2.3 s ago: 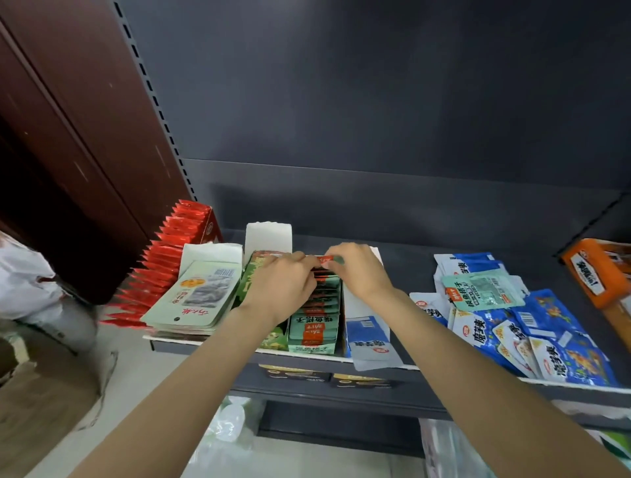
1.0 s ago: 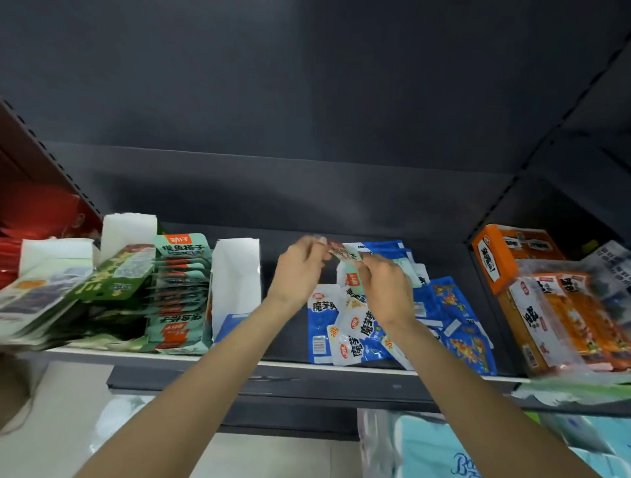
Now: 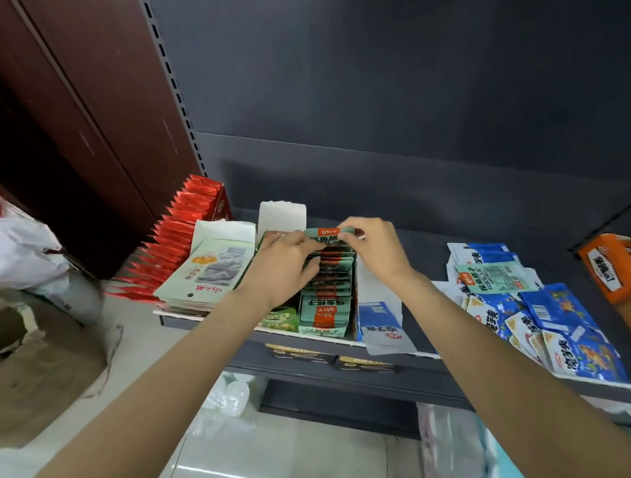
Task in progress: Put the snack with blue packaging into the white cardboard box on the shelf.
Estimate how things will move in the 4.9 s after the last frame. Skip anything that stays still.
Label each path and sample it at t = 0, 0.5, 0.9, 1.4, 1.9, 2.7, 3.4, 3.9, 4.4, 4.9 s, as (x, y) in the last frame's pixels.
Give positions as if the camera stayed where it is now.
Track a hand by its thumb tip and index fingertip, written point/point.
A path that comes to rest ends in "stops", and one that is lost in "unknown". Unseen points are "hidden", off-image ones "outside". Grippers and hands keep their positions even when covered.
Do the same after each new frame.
mint green snack packet: (493, 278) (493, 278) (479, 278) (476, 256) (385, 205) (336, 221) (326, 238) (332, 229) stops
blue and white snack packet: hidden hidden hidden hidden hidden hidden hidden hidden (468, 314) (477, 284)
left hand: (319, 251)/(325, 235) (436, 277)/(440, 261) (478, 292)/(479, 280) (507, 245)/(517, 245) (335, 235)/(328, 222) (306, 256)/(320, 243) (310, 254)/(322, 236) (437, 279)/(444, 262) (476, 318)/(460, 319) (500, 262)/(494, 263)
right hand: (339, 233)/(334, 234) (451, 249)/(439, 237) (493, 297)/(498, 272) (497, 257)/(492, 245) (395, 206)/(389, 200) (335, 225)/(333, 221) (338, 237)/(336, 247) (455, 274)/(441, 261) (491, 327)/(497, 298) (490, 282)/(494, 291)

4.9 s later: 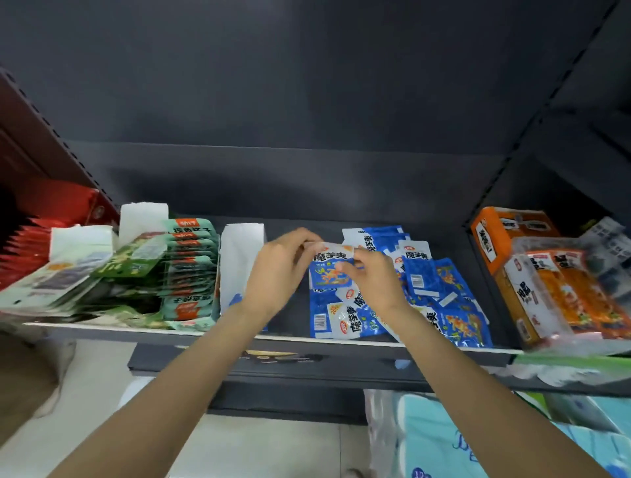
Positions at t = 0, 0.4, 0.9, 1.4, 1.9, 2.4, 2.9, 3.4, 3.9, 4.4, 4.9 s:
blue and white snack packet: (331, 266) (244, 273) (244, 306) (244, 307) (244, 307) (244, 307) hidden hidden hidden hidden hidden
blue and white snack packet: hidden hidden hidden (357, 297) (341, 273) (240, 280) (250, 299) (243, 295) (243, 295) (243, 295) hidden
blue and white snack packet: (353, 320) (353, 320) (353, 320) (353, 320) (353, 320) (354, 320) (355, 320) (356, 319) (329, 263) (227, 268) (246, 297)
left hand: (319, 242)/(319, 244) (210, 255)/(210, 255) (231, 330)/(245, 312) (347, 297)/(336, 298) (326, 252)/(326, 253) (201, 276)/(200, 278) (243, 300)/(254, 293) (336, 310)/(324, 301) (322, 237)/(315, 237) (190, 258)/(189, 257) (232, 319)/(238, 302)
right hand: (336, 263)/(339, 271) (244, 267)/(252, 271) (279, 301)/(261, 284) (364, 319)/(371, 285) (345, 270)/(360, 282) (239, 276)/(241, 274) (281, 294)/(264, 280) (368, 313)/(373, 277) (340, 267)/(353, 273) (235, 273)/(253, 282) (265, 306)/(256, 292)

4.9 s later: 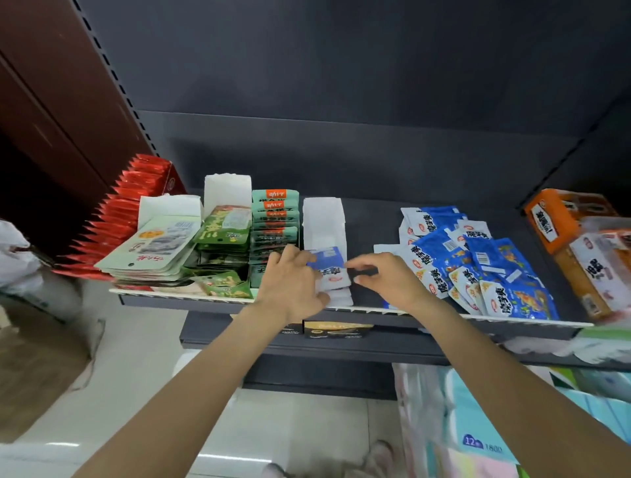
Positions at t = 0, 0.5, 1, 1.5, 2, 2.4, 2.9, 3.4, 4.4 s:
blue and white snack packet: (387, 252) (400, 273) (409, 266) (346, 212) (323, 254) (323, 253) (323, 253) hidden hidden
blue and white snack packet: hidden hidden hidden hidden hidden (440, 237) (438, 244) (384, 208) (321, 241)
left hand: (328, 287)/(325, 272) (400, 279)/(388, 274) (405, 257)/(408, 261) (333, 215)/(322, 190) (307, 255)/(310, 259) (389, 254)/(389, 252) (417, 248)/(417, 255) (363, 205)/(365, 200) (356, 256)/(353, 250)
right hand: (355, 276)/(343, 262) (424, 286)/(422, 258) (416, 253)/(412, 259) (361, 204)/(353, 207) (337, 257)/(328, 252) (411, 259)/(407, 243) (440, 270)/(441, 233) (387, 208)/(386, 208) (378, 262)/(371, 243)

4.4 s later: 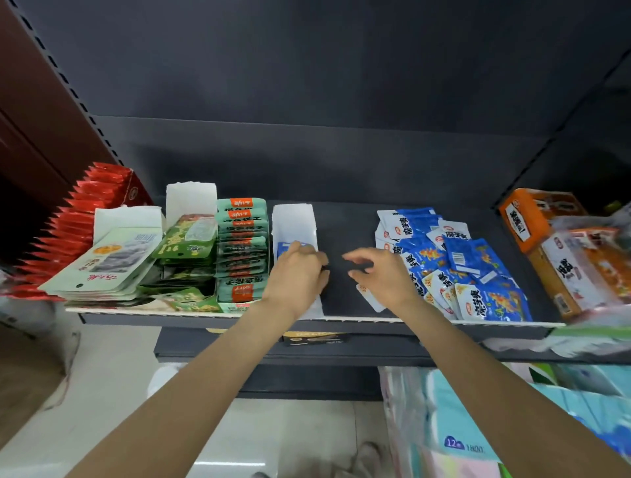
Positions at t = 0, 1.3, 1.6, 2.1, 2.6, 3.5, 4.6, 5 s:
blue and white snack packet: (291, 250) (298, 268) (298, 268) hidden hidden hidden hidden hidden
blue and white snack packet: (372, 297) (319, 229) (297, 249) (297, 260) (297, 260) (297, 260) hidden hidden
blue and white snack packet: hidden hidden (420, 259) (420, 259) (403, 268) (297, 249) (300, 254) hidden
blue and white snack packet: hidden hidden hidden hidden hidden (384, 236) (419, 238) (361, 217)
left hand: (327, 265)/(324, 259) (318, 216)/(307, 213) (282, 243)/(285, 241) (364, 262)/(363, 259) (398, 269)/(392, 270) (288, 237)/(300, 233) (394, 232)/(394, 236) (358, 205)/(352, 201)
right hand: (350, 270)/(343, 251) (323, 239)/(329, 237) (302, 257)/(304, 250) (381, 264)/(380, 244) (413, 280)/(413, 251) (301, 249)/(299, 251) (421, 255)/(419, 226) (362, 219)/(365, 221)

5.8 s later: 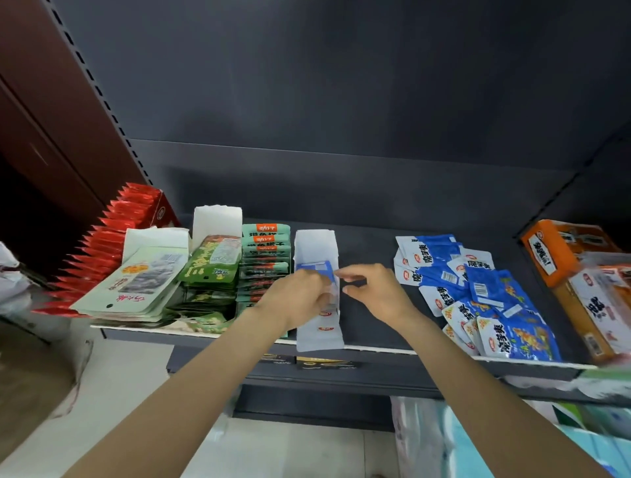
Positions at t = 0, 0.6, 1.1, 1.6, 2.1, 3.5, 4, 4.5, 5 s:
blue and white snack packet: hidden hidden (418, 267) (395, 287) (398, 280) (325, 275) (317, 278) stops
blue and white snack packet: hidden hidden hidden hidden hidden (418, 274) (421, 278) (424, 268) (337, 252)
left hand: (327, 287)/(328, 285) (429, 277)/(420, 237) (402, 285)/(408, 289) (384, 323)/(383, 315) (386, 301)/(388, 299) (333, 280)/(333, 267) (391, 272)/(382, 275) (414, 254)/(413, 263) (294, 288)/(294, 254)
right hand: (344, 286)/(334, 270) (450, 299)/(469, 249) (437, 307)/(433, 269) (398, 325)/(391, 287) (410, 305)/(403, 303) (358, 279)/(344, 268) (434, 297)/(434, 270) (420, 281)/(420, 249) (346, 257)/(359, 276)

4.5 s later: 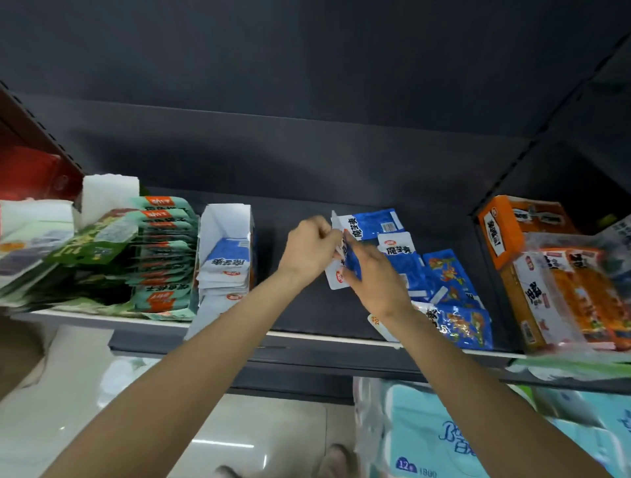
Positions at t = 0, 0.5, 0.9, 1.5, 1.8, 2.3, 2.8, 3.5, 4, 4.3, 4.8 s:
blue and white snack packet: (343, 249) (225, 230) (218, 272) (227, 260) (227, 260) (227, 260) (227, 260) hidden hidden hidden hidden
blue and white snack packet: (370, 224) (370, 224) (370, 224) (370, 224) (369, 225) (369, 225) (245, 218) (233, 251) (225, 257) stops
blue and white snack packet: (401, 256) (401, 256) (401, 256) (401, 256) (401, 256) (401, 256) (401, 256) (401, 256) (401, 253) (371, 250) (259, 212)
left hand: (332, 233)/(332, 243) (194, 270)/(194, 232) (176, 277)/(199, 245) (309, 247)/(320, 232) (326, 244)/(339, 213) (334, 237)/(352, 227) (200, 203)/(195, 200) (209, 265)/(224, 246) (343, 287)/(350, 255) (343, 275)/(341, 256) (245, 211)/(243, 207)
right hand: (343, 263)/(347, 228) (240, 236)/(247, 259) (241, 280)/(224, 259) (351, 267)/(347, 246) (371, 274)/(382, 241) (365, 256)/(380, 214) (243, 227)/(251, 223) (265, 250)/(246, 235) (387, 282)/(406, 250) (393, 259)/(383, 247) (278, 227)/(276, 227)

